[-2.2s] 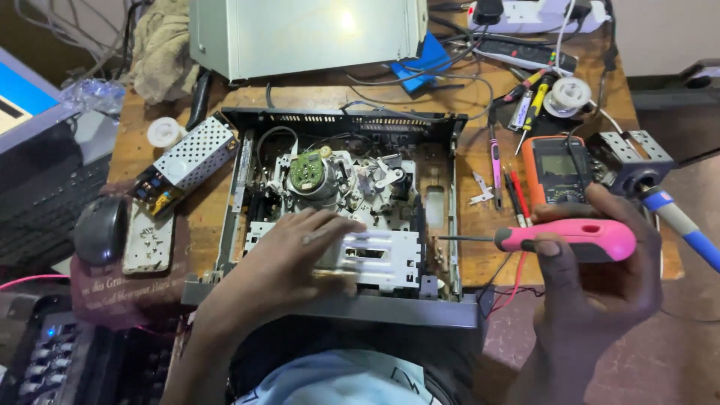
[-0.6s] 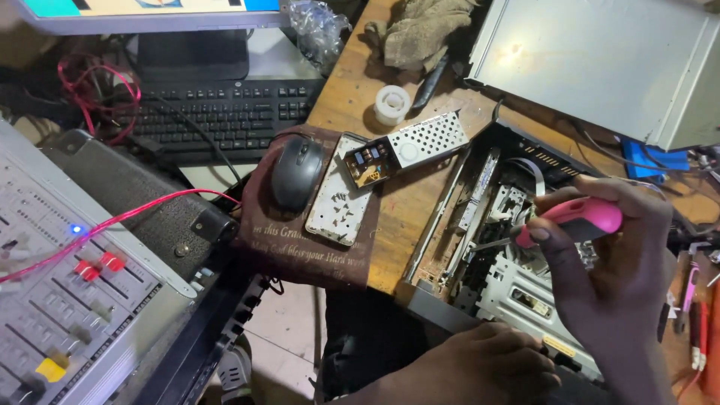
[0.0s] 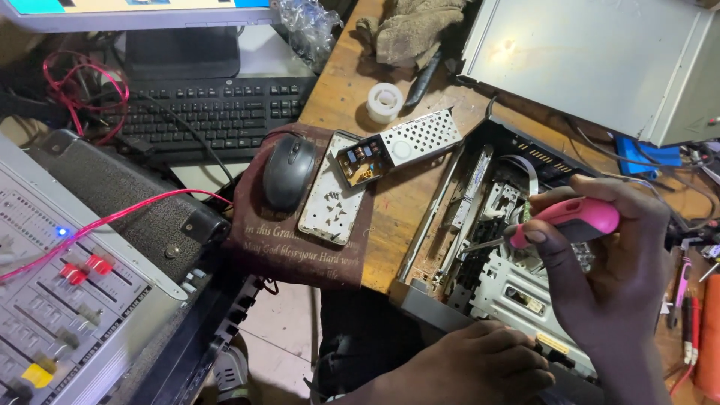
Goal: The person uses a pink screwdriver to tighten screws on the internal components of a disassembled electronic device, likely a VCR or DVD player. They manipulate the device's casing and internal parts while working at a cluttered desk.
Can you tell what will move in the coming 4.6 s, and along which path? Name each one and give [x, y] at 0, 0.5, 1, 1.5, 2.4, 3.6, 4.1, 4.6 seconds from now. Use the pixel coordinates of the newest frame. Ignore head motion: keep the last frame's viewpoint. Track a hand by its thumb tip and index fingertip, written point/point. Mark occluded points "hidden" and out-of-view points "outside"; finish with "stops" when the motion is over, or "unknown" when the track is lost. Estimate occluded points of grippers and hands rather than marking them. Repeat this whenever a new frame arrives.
pink screwdriver: [554, 224] [531, 236] [519, 234] [548, 240] [552, 252] [611, 224] [619, 219] [662, 223]
left hand: [532, 390]/[549, 375] [493, 264]/[512, 214] [543, 265]/[515, 216] [542, 261]/[512, 236] [521, 263]/[534, 216] [422, 222]/[424, 219] [398, 225]/[403, 212] [412, 213]/[417, 206]
right hand: [535, 228]/[585, 190] [548, 250]/[525, 202] [536, 252]/[525, 203] [529, 267]/[539, 194] [534, 278]/[544, 185] [589, 247]/[634, 184] [598, 226]/[629, 169] [638, 236]/[695, 178]

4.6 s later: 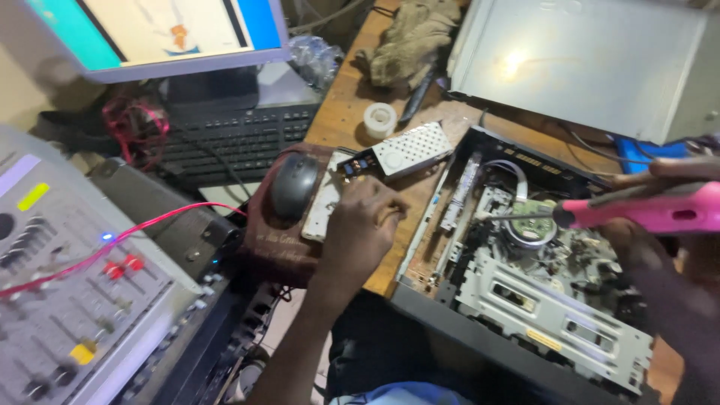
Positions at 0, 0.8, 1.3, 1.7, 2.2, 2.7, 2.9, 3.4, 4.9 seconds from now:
pink screwdriver: [624, 210] [701, 218] [635, 146] [711, 189] outside outside outside outside [631, 238]
left hand: [403, 217]/[408, 209] [498, 236]/[486, 237] [494, 243]/[488, 224] [489, 238]/[495, 216] [500, 238]/[492, 222] [504, 242]/[501, 220] [499, 241]/[497, 219] [512, 238]/[497, 217] [508, 259]/[501, 214]
right hand: [604, 225]/[648, 165] outside [635, 159]/[687, 115] [712, 202]/outside outside outside outside outside [632, 247]/[662, 213]

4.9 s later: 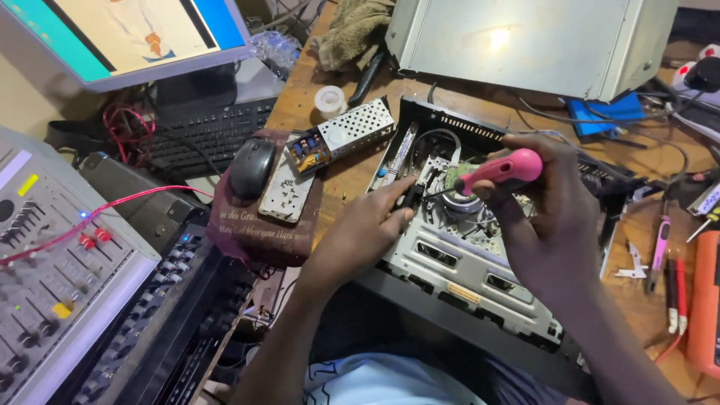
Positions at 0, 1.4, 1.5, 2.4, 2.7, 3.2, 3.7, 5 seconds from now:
pink screwdriver: [489, 174] [576, 199] [578, 202] [572, 223] [553, 222] [540, 232] [573, 218] outside
open VCR chassis: [484, 225] [489, 224] [488, 226] [484, 225] [485, 222] [486, 224] [485, 227] [514, 243]
left hand: [412, 212]/[414, 173] [400, 269]/[423, 207] [401, 268]/[421, 205] [353, 292]/[362, 259] [364, 297]/[376, 239] [362, 300]/[366, 257] [366, 306]/[370, 251] [446, 338]/[452, 231]
right hand: [490, 182]/[514, 147] [574, 215]/[616, 158] [579, 217]/[618, 158] [584, 224]/[626, 162] [581, 224]/[585, 178] [551, 243]/[580, 176] [588, 220]/[626, 164] outside

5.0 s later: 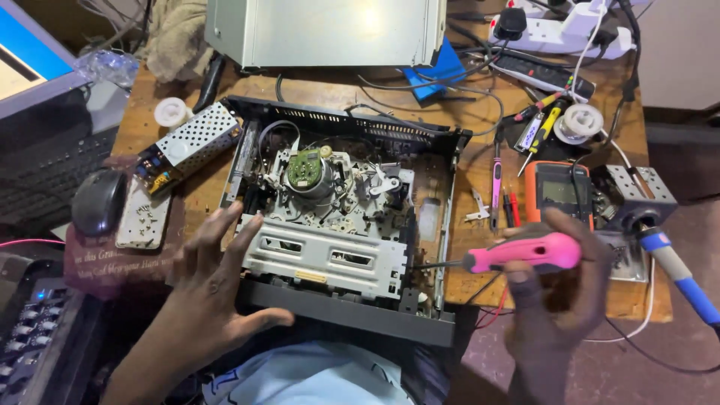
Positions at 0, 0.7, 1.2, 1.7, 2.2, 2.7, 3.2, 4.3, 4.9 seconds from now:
pink screwdriver: [512, 255] [536, 250] [551, 247] [538, 201] [511, 207] [528, 193] [511, 222] [528, 193] [531, 198]
open VCR chassis: [338, 217] [345, 215] [349, 214] [349, 214] [344, 220] [347, 223] [357, 221] [348, 212] [342, 206]
left hand: [293, 324]/[265, 221] [370, 289]/[386, 233] [374, 288]/[392, 232] [428, 276]/[403, 225] [428, 242]/[402, 235] [427, 236]/[412, 230] [413, 239]/[413, 227] [386, 225]/[368, 249] [380, 212]/[367, 238]
right hand: [517, 261]/[556, 220] [539, 257]/[576, 214] [572, 258]/[599, 180] [555, 207]/[579, 144] [512, 204]/[542, 158] [532, 189]/[570, 151] [517, 231]/[541, 174] [539, 193]/[573, 146] [542, 204]/[565, 152]

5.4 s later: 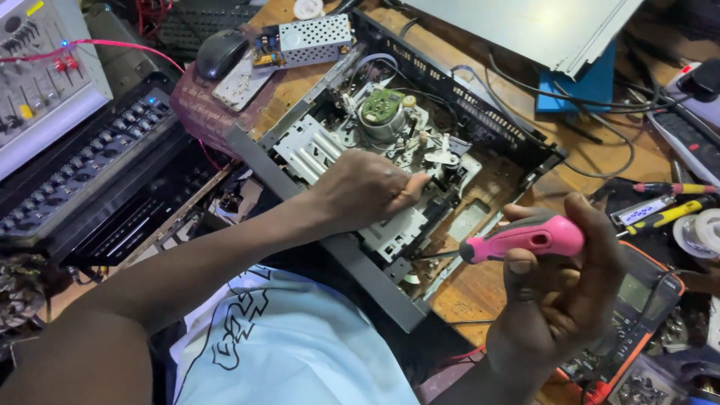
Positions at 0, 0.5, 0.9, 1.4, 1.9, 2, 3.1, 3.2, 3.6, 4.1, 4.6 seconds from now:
pink screwdriver: [509, 242] [529, 261] [421, 248] [425, 265] [442, 285] [445, 285] [437, 286] [433, 286] [427, 283] [442, 273] [347, 147]
open VCR chassis: [394, 163] [395, 162] [395, 168] [399, 166] [397, 163] [397, 164] [397, 161] [395, 160] [396, 152] [397, 157] [390, 140]
left hand: [419, 182]/[386, 205] [383, 229]/[382, 196] [355, 242]/[383, 185] [358, 242]/[371, 181] [356, 238]/[361, 178] [358, 238]/[360, 174] [358, 234]/[384, 178] [362, 233]/[383, 178] [364, 223]/[378, 174] [326, 154]/[357, 122] [264, 132]/[275, 116]
right hand: [517, 254]/[577, 208] [509, 253]/[573, 213] [389, 239]/[415, 247] [393, 263]/[421, 268] [409, 276]/[423, 274] [411, 279]/[423, 276] [401, 276]/[412, 275] [402, 278]/[408, 274] [395, 270]/[403, 275] [403, 256]/[417, 255] [287, 148]/[329, 101]

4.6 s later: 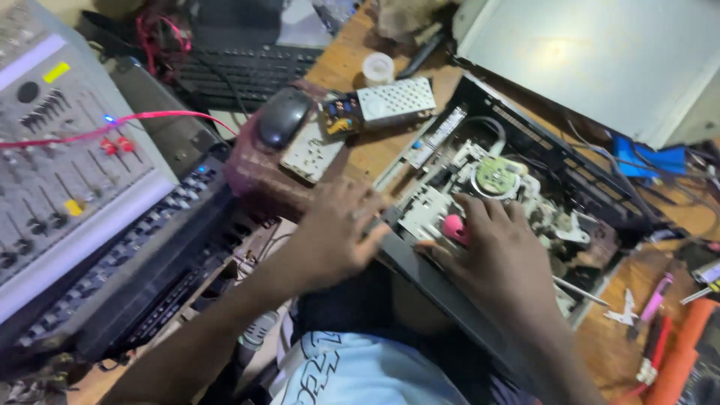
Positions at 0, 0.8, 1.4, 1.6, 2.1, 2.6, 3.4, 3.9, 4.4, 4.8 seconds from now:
pink screwdriver: [495, 250] [488, 238] [484, 246] [499, 237] [539, 152] [521, 149] [522, 137] [518, 129] [500, 131] [524, 150]
open VCR chassis: [501, 219] [506, 225] [502, 226] [506, 226] [504, 225] [504, 228] [497, 235] stops
left hand: [387, 229]/[389, 205] [386, 243]/[376, 224] [385, 245]/[377, 219] [387, 239]/[383, 212] [388, 233]/[384, 219] [388, 234]/[385, 218] [513, 180]/[494, 144] [512, 170]/[500, 143] [503, 151]/[483, 143] [461, 200]/[458, 160]
right hand: [422, 248]/[457, 195] [415, 244]/[447, 194] [420, 251]/[446, 195] [448, 226]/[465, 182] [539, 124]/[553, 116] [507, 120]/[516, 116] [483, 146]/[508, 117] [496, 140]/[513, 97] [504, 162]/[509, 105] [526, 163]/[504, 126]

